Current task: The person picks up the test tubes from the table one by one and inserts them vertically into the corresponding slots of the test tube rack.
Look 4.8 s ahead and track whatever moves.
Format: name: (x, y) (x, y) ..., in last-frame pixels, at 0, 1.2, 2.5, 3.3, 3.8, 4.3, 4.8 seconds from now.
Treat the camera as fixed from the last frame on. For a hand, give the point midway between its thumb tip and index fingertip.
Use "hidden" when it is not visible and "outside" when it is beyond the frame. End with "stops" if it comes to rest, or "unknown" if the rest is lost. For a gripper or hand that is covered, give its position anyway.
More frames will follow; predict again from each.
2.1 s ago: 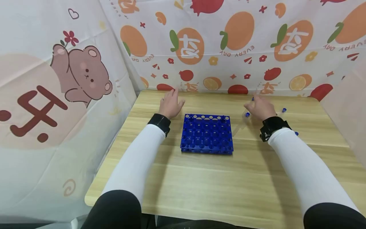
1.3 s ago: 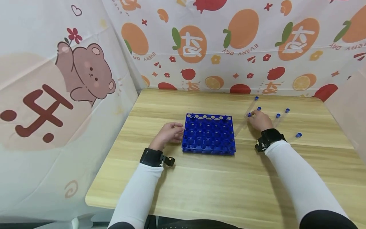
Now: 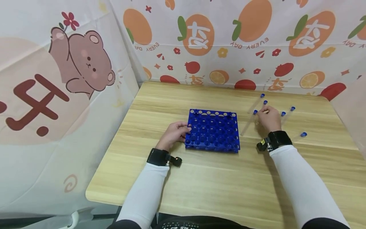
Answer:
clear test tube with blue cap: (261, 112) (211, 93) (193, 102) stops
right hand: (251, 112) (199, 93) (181, 100) (180, 101) (181, 102) (182, 102) (201, 99)

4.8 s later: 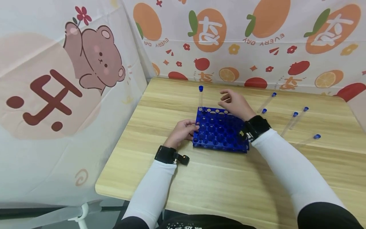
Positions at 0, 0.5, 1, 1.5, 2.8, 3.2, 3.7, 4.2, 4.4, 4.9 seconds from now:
clear test tube with blue cap: (261, 114) (261, 114) (259, 125) (261, 125) (250, 94) (236, 91) (219, 92) (212, 94) (210, 95) (210, 98)
right hand: (210, 98) (250, 104) (246, 123) (249, 124) (243, 90) (227, 86) (210, 86) (203, 88) (202, 89) (201, 93)

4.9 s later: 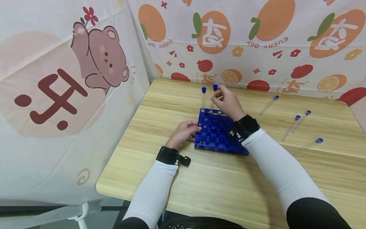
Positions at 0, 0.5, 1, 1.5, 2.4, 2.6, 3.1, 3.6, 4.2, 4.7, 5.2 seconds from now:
right hand: (204, 95) (203, 98) (202, 99) (202, 99) (202, 98) (207, 97) (238, 106) (284, 126) (295, 144) (293, 144) (292, 145)

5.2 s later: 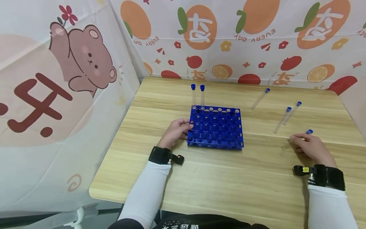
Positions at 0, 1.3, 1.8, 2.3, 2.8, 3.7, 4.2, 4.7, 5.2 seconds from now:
clear test tube with blue cap: (296, 141) (298, 141) (289, 128) (276, 118) (260, 115) (227, 100) (217, 98) (213, 98) (211, 100)
right hand: (283, 138) (287, 143) (279, 132) (268, 115) (253, 109) (220, 88) (208, 89) (203, 91) (201, 95)

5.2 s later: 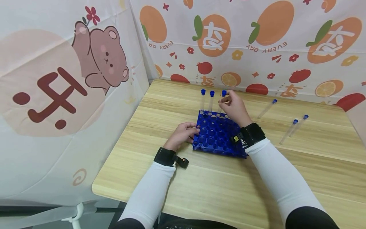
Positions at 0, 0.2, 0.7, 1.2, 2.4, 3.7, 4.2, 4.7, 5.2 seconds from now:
right hand: (211, 100) (211, 101) (210, 102) (210, 102) (215, 97) (276, 125) (273, 131) (272, 133) (267, 134)

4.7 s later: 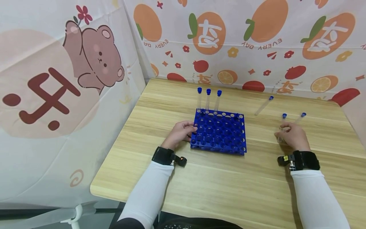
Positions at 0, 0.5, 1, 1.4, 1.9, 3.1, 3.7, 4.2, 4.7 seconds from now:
clear test tube with blue cap: (281, 128) (276, 129) (263, 129) (264, 126) (265, 118) (243, 101) (235, 99) (229, 102) (227, 104)
right hand: (269, 130) (264, 132) (258, 131) (259, 129) (256, 119) (229, 95) (224, 93) (219, 98) (216, 100)

